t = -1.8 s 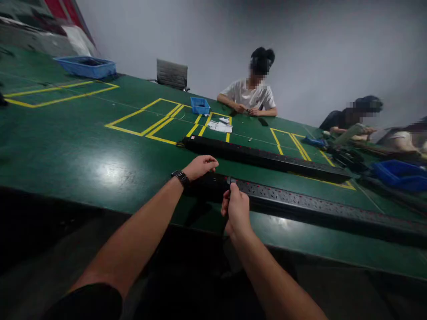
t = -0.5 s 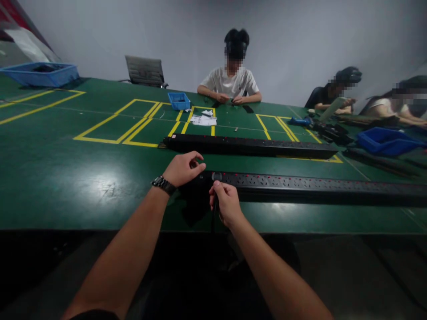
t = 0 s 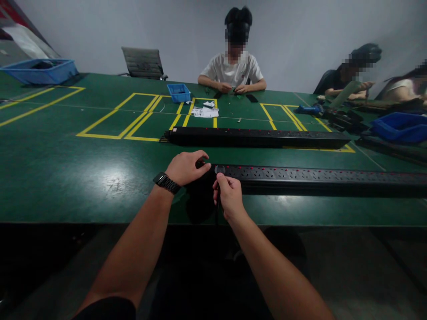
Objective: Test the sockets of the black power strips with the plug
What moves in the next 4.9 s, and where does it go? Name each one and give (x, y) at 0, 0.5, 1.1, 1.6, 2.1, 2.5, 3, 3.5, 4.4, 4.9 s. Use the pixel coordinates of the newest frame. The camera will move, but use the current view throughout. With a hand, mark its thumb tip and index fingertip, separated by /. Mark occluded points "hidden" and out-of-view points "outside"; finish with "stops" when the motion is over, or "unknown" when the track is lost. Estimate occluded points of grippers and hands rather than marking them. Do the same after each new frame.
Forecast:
black plug with cord: (219, 171) (220, 169) (247, 164) (235, 172) (232, 170) (233, 169) (232, 170) (262, 156) (249, 173) (243, 173)
long black power strip: (308, 180) (311, 179) (327, 180) (319, 181) (313, 180) (320, 180) (323, 182) (329, 181) (329, 182) (313, 180)
left hand: (211, 163)/(208, 159) (212, 166)/(212, 164) (211, 164)/(211, 165) (211, 163)/(210, 164) (211, 163)/(209, 164) (210, 164)/(209, 164) (226, 183)/(218, 167) stops
right hand: (218, 171)/(215, 186) (217, 171)/(212, 185) (249, 168)/(239, 179) (238, 170)/(231, 186) (234, 168)/(229, 183) (234, 169)/(229, 184) (234, 169)/(229, 183) (266, 163)/(250, 176) (252, 169)/(247, 181) (248, 169)/(243, 181)

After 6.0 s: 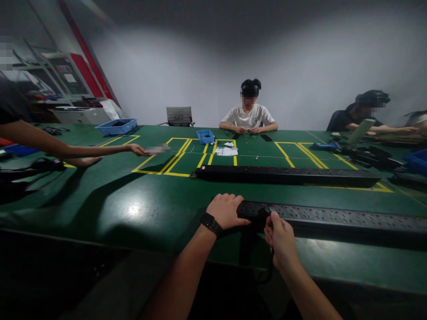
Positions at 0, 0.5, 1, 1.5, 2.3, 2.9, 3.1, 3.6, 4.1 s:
black plug with cord: (266, 213) (297, 207) (294, 215) (291, 216) (291, 217) (291, 215) (292, 217) (292, 217) (299, 217)
long black power strip: (330, 222) (350, 225) (367, 226) (352, 224) (342, 225) (340, 224) (349, 224) (359, 225) (366, 230)
right hand: (272, 210)/(267, 223) (302, 210)/(294, 221) (301, 212)/(298, 225) (297, 212)/(295, 225) (298, 214)/(294, 227) (299, 214)/(294, 227) (299, 215)/(296, 228) (301, 216)/(295, 228) (305, 216)/(297, 227)

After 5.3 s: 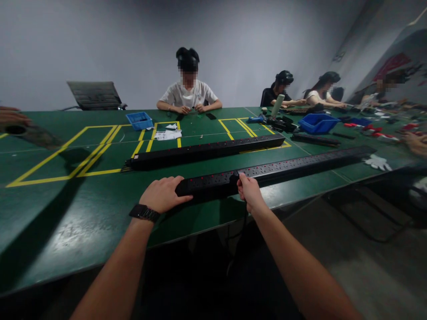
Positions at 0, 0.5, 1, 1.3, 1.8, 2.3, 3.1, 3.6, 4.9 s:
black plug with cord: (236, 179) (235, 177) (235, 178) (234, 176) (235, 178) (250, 173) (215, 184) (216, 184) (199, 187)
long black power strip: (275, 172) (274, 172) (273, 172) (273, 172) (274, 171) (273, 172) (253, 179) (250, 179) (243, 180)
left hand: (192, 196)/(184, 182) (192, 196)/(184, 182) (192, 196)/(184, 181) (192, 196)/(183, 181) (193, 196)/(184, 182) (189, 198)/(182, 182) (148, 212)/(144, 193) (203, 198)/(194, 177) (197, 199)/(188, 185)
right hand: (239, 172)/(239, 184) (240, 172)/(240, 183) (240, 173)/(239, 184) (239, 173)/(238, 183) (241, 173)/(239, 184) (255, 173)/(252, 185) (219, 180)/(219, 193) (220, 179)/(221, 192) (203, 182)/(201, 196)

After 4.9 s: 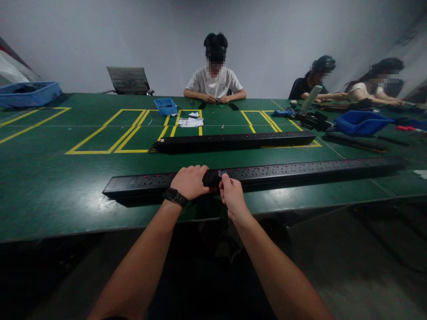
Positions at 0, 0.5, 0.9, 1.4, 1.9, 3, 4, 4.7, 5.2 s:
black plug with cord: (220, 176) (219, 176) (219, 175) (247, 159) hidden (232, 175) (230, 175) (259, 156) (246, 175)
right hand: (223, 172)/(221, 185) (223, 172)/(221, 185) (223, 172)/(220, 186) (252, 162)/(244, 175) unknown

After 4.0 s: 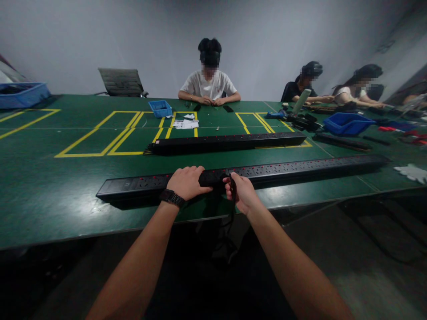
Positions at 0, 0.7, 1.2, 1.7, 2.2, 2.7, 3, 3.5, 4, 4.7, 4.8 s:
black plug with cord: (225, 175) (252, 156) (241, 174) (240, 174) (241, 178) (239, 176) (239, 177) (238, 177) (254, 161) (251, 172) (250, 173)
left hand: (213, 188)/(203, 174) (214, 188)/(204, 174) (214, 188)/(203, 174) (214, 188)/(203, 174) (214, 188)/(204, 173) (215, 192)/(204, 176) (222, 188)/(210, 174) stops
right hand: (230, 171)/(225, 180) (257, 155)/(248, 169) (243, 169)/(241, 180) (245, 168)/(241, 180) (243, 169)/(240, 180) (244, 168)/(241, 179) (243, 169)/(242, 181) (244, 169)/(242, 182) (261, 155)/(257, 170) (254, 166)/(254, 178) (254, 167)/(254, 178)

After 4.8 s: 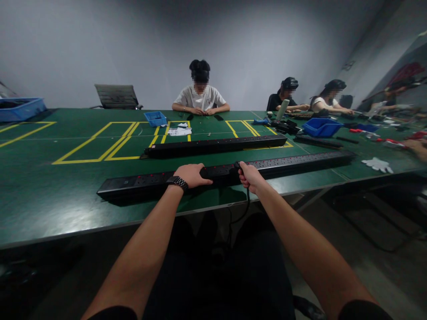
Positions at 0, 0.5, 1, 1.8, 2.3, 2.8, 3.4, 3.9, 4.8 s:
black plug with cord: (237, 167) (237, 166) (237, 167) (236, 168) (236, 168) (244, 162) (215, 172) (203, 171) (202, 172)
long black power strip: (239, 172) (240, 172) (240, 171) (242, 172) (241, 171) (235, 173) (208, 178) (200, 176) (201, 177)
left hand: (213, 182)/(203, 172) (213, 182)/(203, 171) (213, 182)/(203, 171) (213, 182)/(203, 171) (213, 182)/(203, 172) (203, 184)/(193, 174) (171, 188)/(166, 174) (205, 181)/(198, 172) (201, 179)/(197, 171)
right hand: (240, 162)/(240, 171) (240, 161)/(240, 171) (239, 162)/(240, 170) (239, 162)/(239, 171) (240, 161)/(240, 169) (248, 158)/(248, 168) (219, 165)/(217, 177) (209, 165)/(207, 176) (207, 166)/(205, 175)

